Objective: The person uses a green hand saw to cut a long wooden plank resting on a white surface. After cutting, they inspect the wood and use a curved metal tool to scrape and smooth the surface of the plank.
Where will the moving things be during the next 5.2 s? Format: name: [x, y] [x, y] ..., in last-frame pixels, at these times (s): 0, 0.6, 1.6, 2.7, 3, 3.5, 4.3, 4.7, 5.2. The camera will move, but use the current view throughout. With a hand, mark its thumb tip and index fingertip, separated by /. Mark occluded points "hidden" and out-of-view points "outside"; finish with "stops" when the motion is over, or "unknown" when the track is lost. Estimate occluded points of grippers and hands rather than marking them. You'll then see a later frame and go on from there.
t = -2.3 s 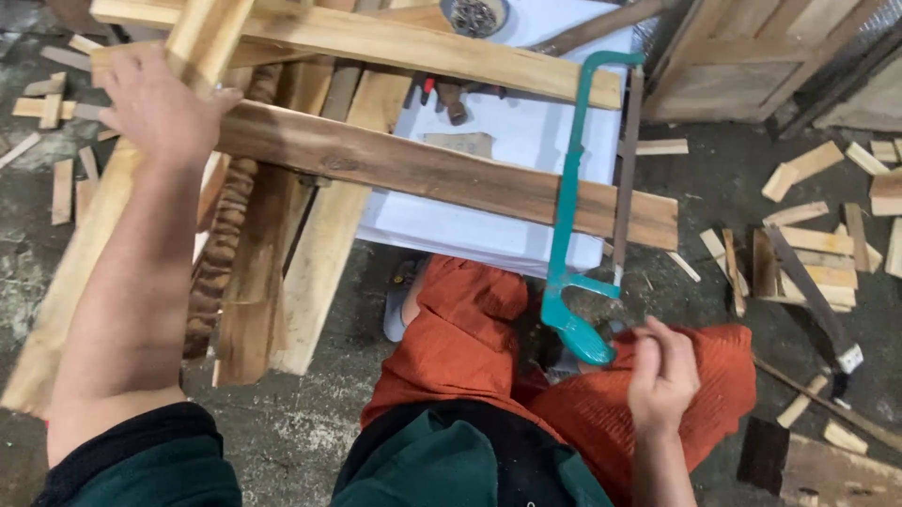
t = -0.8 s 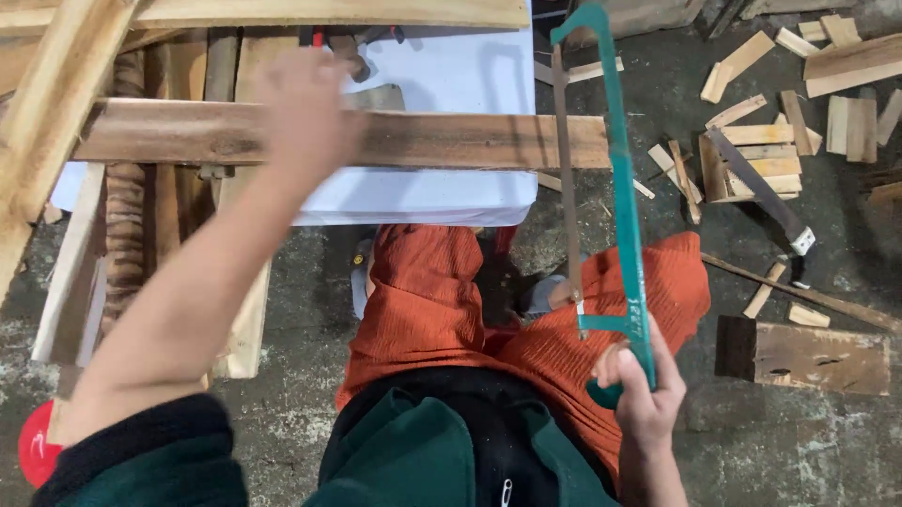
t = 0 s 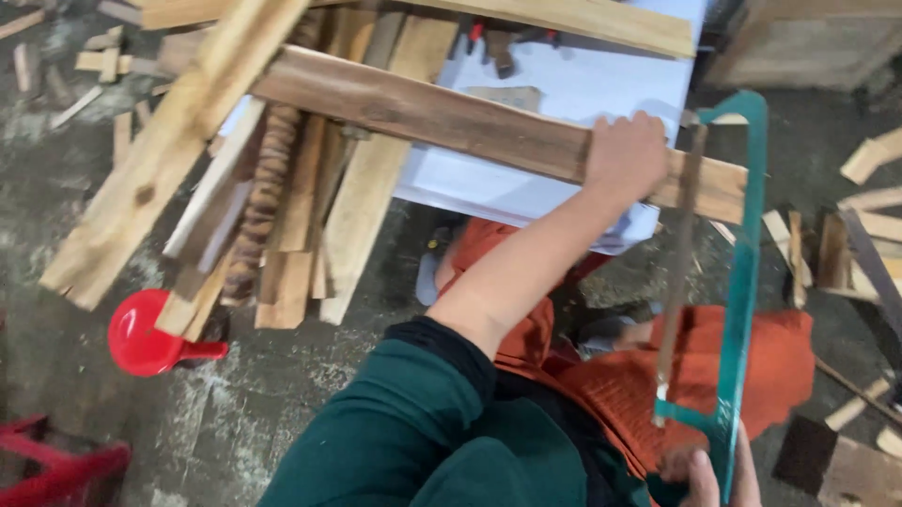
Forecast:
green hand saw: [743, 289] [736, 308] [727, 276] [726, 258] [748, 156] [719, 314] [721, 303] [739, 164] [720, 303]
long dark brown plank: [458, 123] [443, 126] [440, 131] [435, 138] [440, 138] [438, 137] [434, 140] [430, 134] [429, 131]
left hand: [654, 144]/[646, 146] [645, 145]/[635, 145] [641, 139]/[625, 141] [636, 148]/[626, 147] stops
right hand: [701, 454]/[719, 411] [716, 456]/[737, 417] [689, 422]/[720, 379] [688, 398]/[721, 354] [721, 276]/[747, 237] [681, 481]/[707, 438] [685, 468]/[709, 423] [701, 294]/[727, 255] [683, 470]/[710, 427]

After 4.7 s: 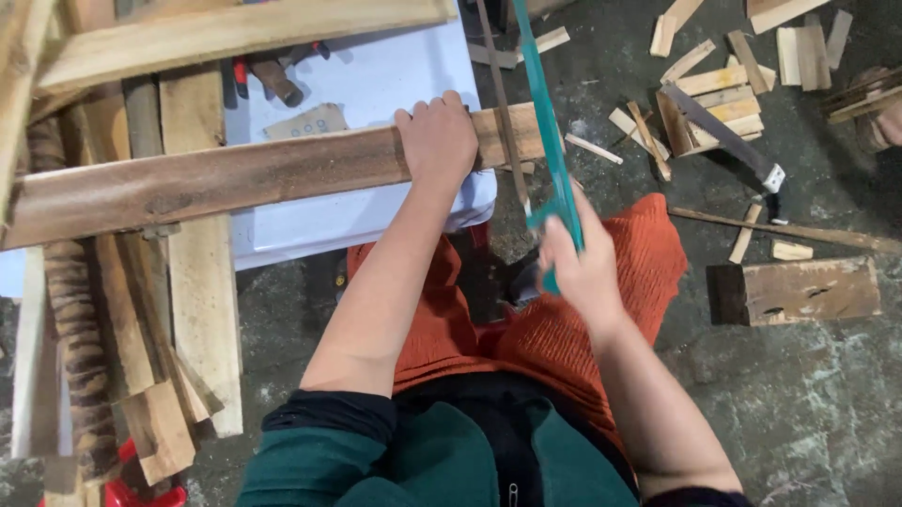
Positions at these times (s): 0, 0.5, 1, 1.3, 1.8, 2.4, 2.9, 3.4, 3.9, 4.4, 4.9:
green hand saw: [541, 99] [577, 228] [543, 79] [580, 165] [737, 163] [555, 202] [531, 227] [500, 117] [512, 153] [507, 152] [544, 81]
long dark brown plank: [254, 175] [254, 171] [255, 169] [254, 171] [252, 158] [252, 158] [263, 164] [273, 187] [281, 256] [279, 268] [279, 208]
left hand: [457, 116]/[453, 119] [455, 111]/[451, 113] [458, 120]/[453, 117] [433, 109]/[431, 94] [281, 209]/[237, 138] [225, 244]/[178, 180] [219, 219]/[177, 147] [200, 213]/[172, 156] [176, 252]/[145, 211] [198, 274]/[139, 221] [208, 210]/[181, 162]
right hand: [555, 228]/[564, 184] [603, 388]/[612, 339] [559, 207]/[566, 163] [591, 309]/[603, 257] [728, 214]/[749, 160] [548, 164]/[555, 167] [511, 184]/[507, 176] [554, 167]/[551, 167] [540, 193]/[554, 199] [537, 186]/[547, 200] [596, 83]/[591, 91]

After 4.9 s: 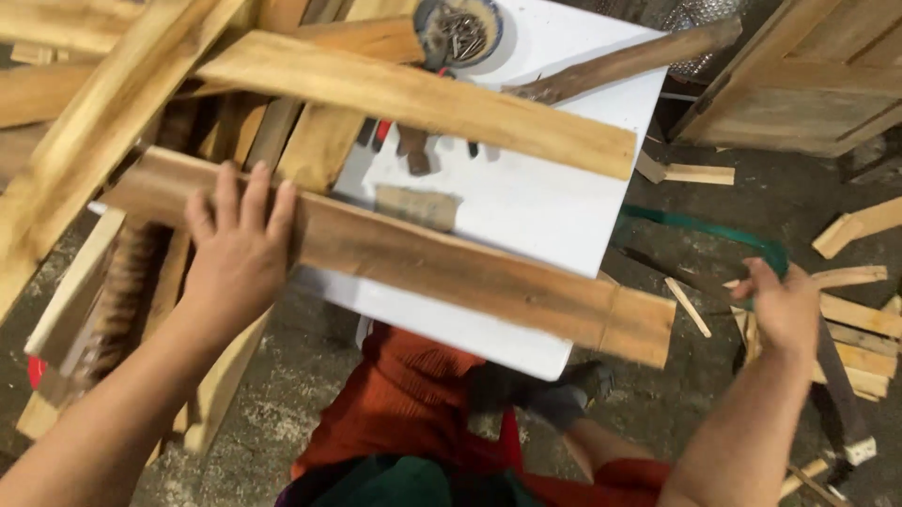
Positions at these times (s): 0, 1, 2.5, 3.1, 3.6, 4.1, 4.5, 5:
green hand saw: [698, 228] [541, 385] [518, 393] [544, 401] [525, 407] stops
long dark brown plank: [359, 242] [384, 213] [351, 198] [338, 197] [367, 207] [406, 214] [350, 240] [360, 261]
pale plank with dark knot: [92, 127] [92, 127] [192, 44] hidden hidden [119, 131] stops
left hand: [289, 236]/[287, 178] [290, 241]/[307, 190] [109, 76]/[99, 47] [87, 159]/[72, 149] [7, 144]/outside [32, 165]/[34, 150] outside outside
right hand: [757, 270]/[745, 272] [589, 348]/[582, 358] [527, 395]/[537, 395] [554, 391]/[561, 381] [609, 393]/[621, 379] [704, 376]/[684, 363] [723, 353]/[706, 366] [711, 337]/[697, 312]

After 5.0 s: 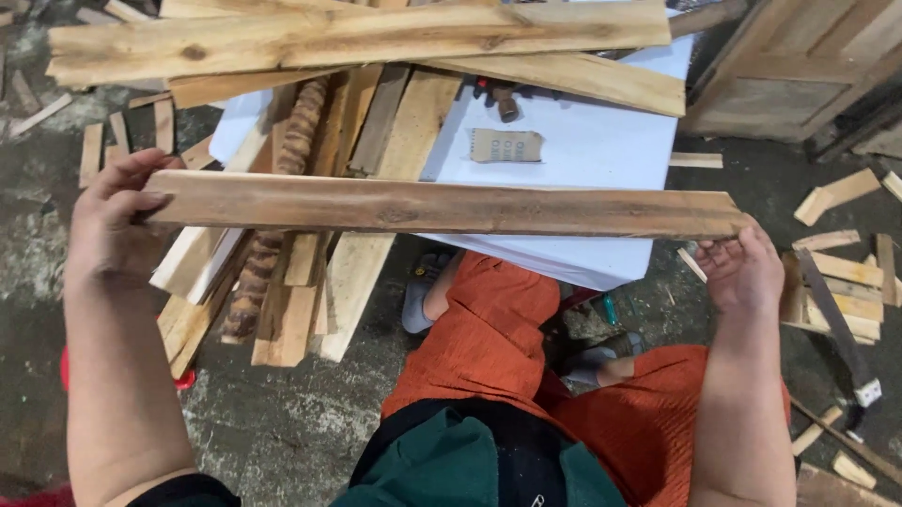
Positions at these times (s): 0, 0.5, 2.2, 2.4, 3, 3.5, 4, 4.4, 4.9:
long dark brown plank: [444, 207] [446, 205] [410, 197] [417, 196] [406, 205] [429, 195] [432, 195] [434, 204] [449, 201]
left hand: [152, 207]/[153, 156] [161, 245]/[143, 181] unknown
right hand: [752, 228]/[738, 213] [733, 203]/[739, 199] [663, 191]/[661, 190] [671, 197]/[671, 197] [754, 231]/[777, 241] [638, 201]/[625, 217] [650, 200]/[642, 210] [738, 236]/[735, 244] [731, 290]/[744, 279]

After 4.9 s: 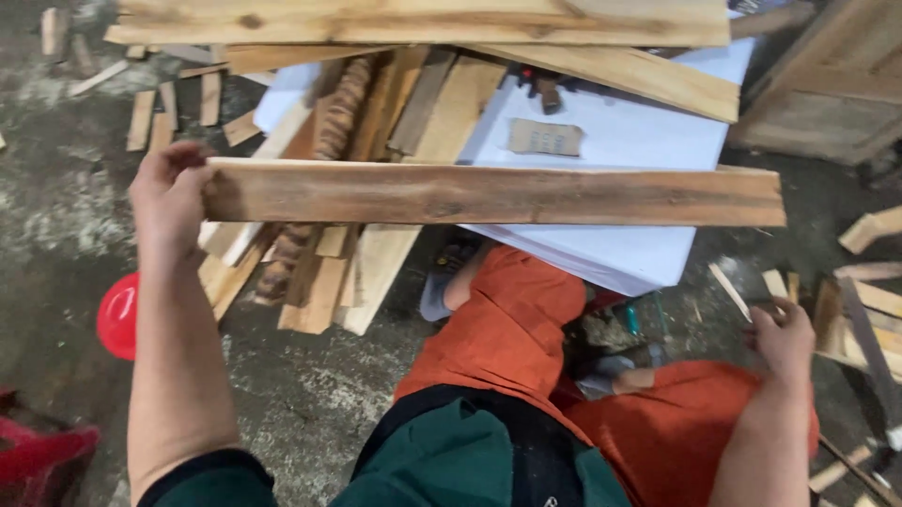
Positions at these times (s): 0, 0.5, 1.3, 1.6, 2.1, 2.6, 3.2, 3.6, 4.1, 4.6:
pale plank with dark knot: [416, 20] [422, 20] [420, 27] outside [477, 22] [482, 35] [449, 43] outside [269, 36] [332, 73]
plain pale yellow plank: [592, 68] [592, 68] [592, 68] [592, 68] [533, 39] [475, 10] [451, 69] hidden hidden hidden
short orange-brown plank: [303, 56] [303, 56] [303, 56] [303, 56] [303, 56] [303, 56] [303, 56] [303, 56] [303, 56] [381, 26]
left hand: [202, 174]/[198, 149] [331, 75]/outside [348, 61]/[352, 2] [337, 9]/outside [386, 45]/outside [392, 55]/outside [363, 65]/[354, 9] [247, 36]/[194, 11] [265, 41]/[246, 72] [287, 101]/[300, 104]
right hand: [759, 311]/[774, 300] [726, 331]/[727, 324] [689, 334]/[694, 326] [686, 335]/[693, 327] [685, 338]/[691, 330] [680, 341]/[689, 333] [676, 338]/[681, 329] [678, 335]/[680, 326] [682, 343]/[679, 333] [681, 347]/[679, 335]

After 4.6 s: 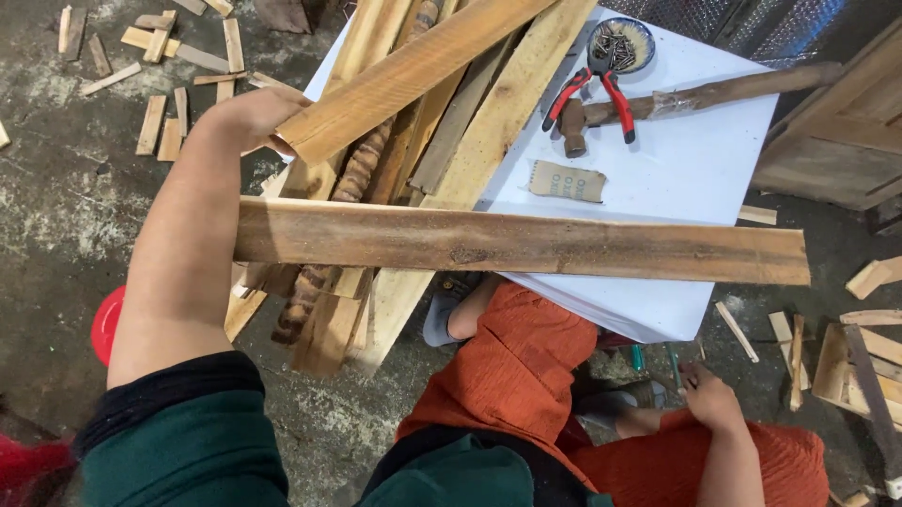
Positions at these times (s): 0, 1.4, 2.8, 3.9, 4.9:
short orange-brown plank: [420, 68] [675, 82] [698, 145] [691, 142] [667, 142]
left hand: [308, 122]/[320, 124] [578, 100]/[589, 109] [582, 169]/[595, 120] [571, 156]/[572, 118] [386, 114]/[358, 94]
right hand: [687, 382]/[684, 369] [673, 356]/[670, 345] [671, 356]/[672, 343] [675, 362]/[673, 346] [676, 364]/[677, 350]

